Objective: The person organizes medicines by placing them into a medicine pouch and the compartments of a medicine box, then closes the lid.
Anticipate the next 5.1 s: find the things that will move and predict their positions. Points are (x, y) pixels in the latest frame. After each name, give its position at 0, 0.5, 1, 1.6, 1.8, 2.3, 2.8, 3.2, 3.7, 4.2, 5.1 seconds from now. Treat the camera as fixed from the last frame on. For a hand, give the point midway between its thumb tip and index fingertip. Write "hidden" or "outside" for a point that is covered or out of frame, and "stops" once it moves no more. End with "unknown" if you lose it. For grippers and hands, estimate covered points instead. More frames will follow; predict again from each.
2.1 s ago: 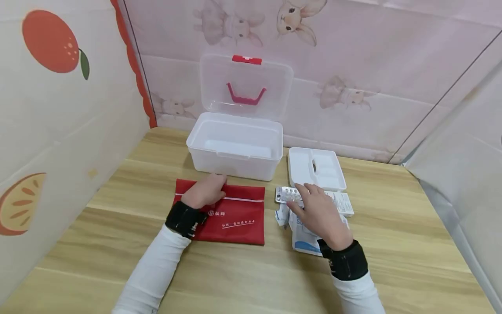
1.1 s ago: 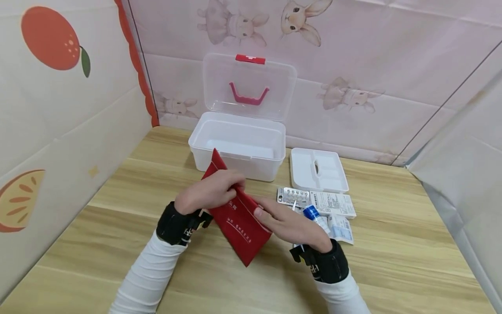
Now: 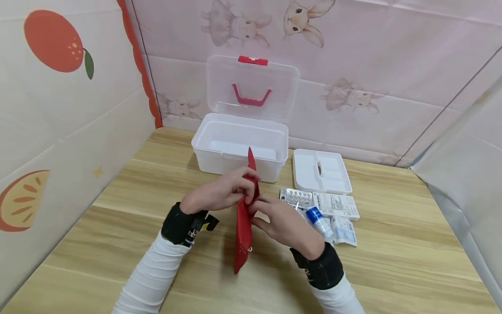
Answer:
red medicine pouch: (246, 212) (245, 211) (250, 202) (244, 191) (242, 190) (239, 191) (243, 201) (240, 202) (236, 194) stops
left hand: (245, 199) (253, 187) (244, 196) (223, 197) (217, 193) (214, 191) (220, 200) (211, 202) (213, 200) (217, 199) (221, 198)
right hand: (245, 218) (240, 215) (246, 206) (240, 205) (239, 208) (246, 209) (244, 211) (246, 206) (251, 208) (270, 199) (307, 216)

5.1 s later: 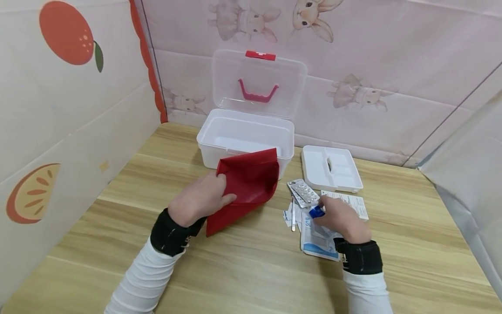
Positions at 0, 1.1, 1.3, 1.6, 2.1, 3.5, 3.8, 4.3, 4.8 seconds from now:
small white bottle with blue label: (318, 211) (314, 202) (314, 196) (313, 191) (316, 187) (316, 178) (312, 178) (300, 179) (288, 182)
right hand: (312, 214) (308, 202) (308, 198) (310, 192) (312, 187) (318, 172) (314, 172) (302, 173) (290, 176)

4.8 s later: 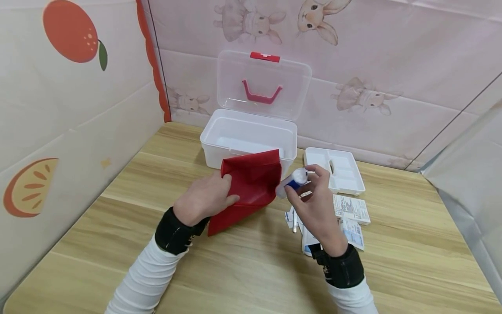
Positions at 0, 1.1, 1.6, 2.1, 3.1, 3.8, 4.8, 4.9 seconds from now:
small white bottle with blue label: (292, 183) (270, 192) (266, 192) (260, 199) (254, 201) (260, 200) (250, 201) (252, 200)
right hand: (293, 177) (270, 189) (271, 186) (271, 187) (257, 204) (261, 199) (259, 201) (264, 198)

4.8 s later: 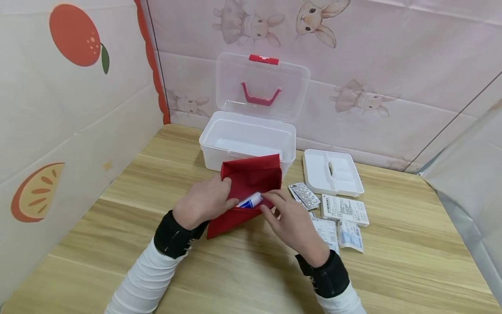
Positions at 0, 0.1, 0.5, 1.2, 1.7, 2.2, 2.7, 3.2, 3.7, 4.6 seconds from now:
right hand: (258, 203) (263, 199) (297, 194) (316, 201) (315, 207) (307, 212) (298, 213) (297, 216) (302, 215) (302, 204)

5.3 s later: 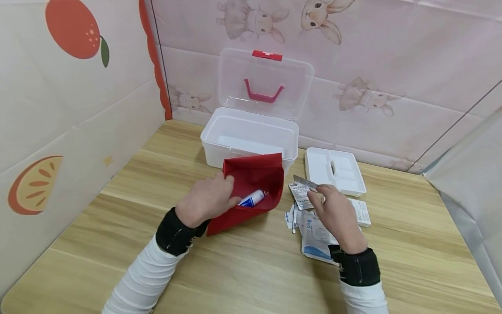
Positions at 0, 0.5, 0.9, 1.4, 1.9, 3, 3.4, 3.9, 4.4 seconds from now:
silver blister pack of white tablets: (307, 183) (301, 167) (280, 178) (254, 192) (249, 193) (252, 198) stops
right hand: (307, 191) (305, 181) (286, 190) (260, 204) (251, 205) (277, 190) (298, 195) (290, 206) (288, 212)

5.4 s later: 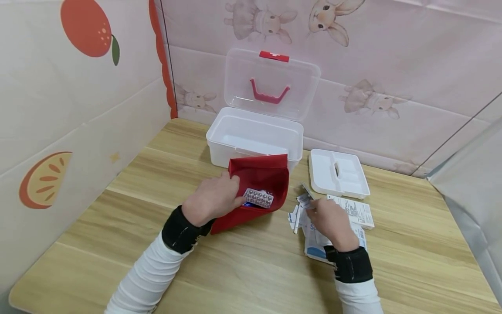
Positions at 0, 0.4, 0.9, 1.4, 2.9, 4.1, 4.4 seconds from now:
foil blister pack of green pills: (306, 196) (311, 192) (316, 183) (319, 175) (269, 197) stops
right hand: (306, 212) (309, 206) (319, 192) (326, 181) (274, 200) (311, 194) (321, 205)

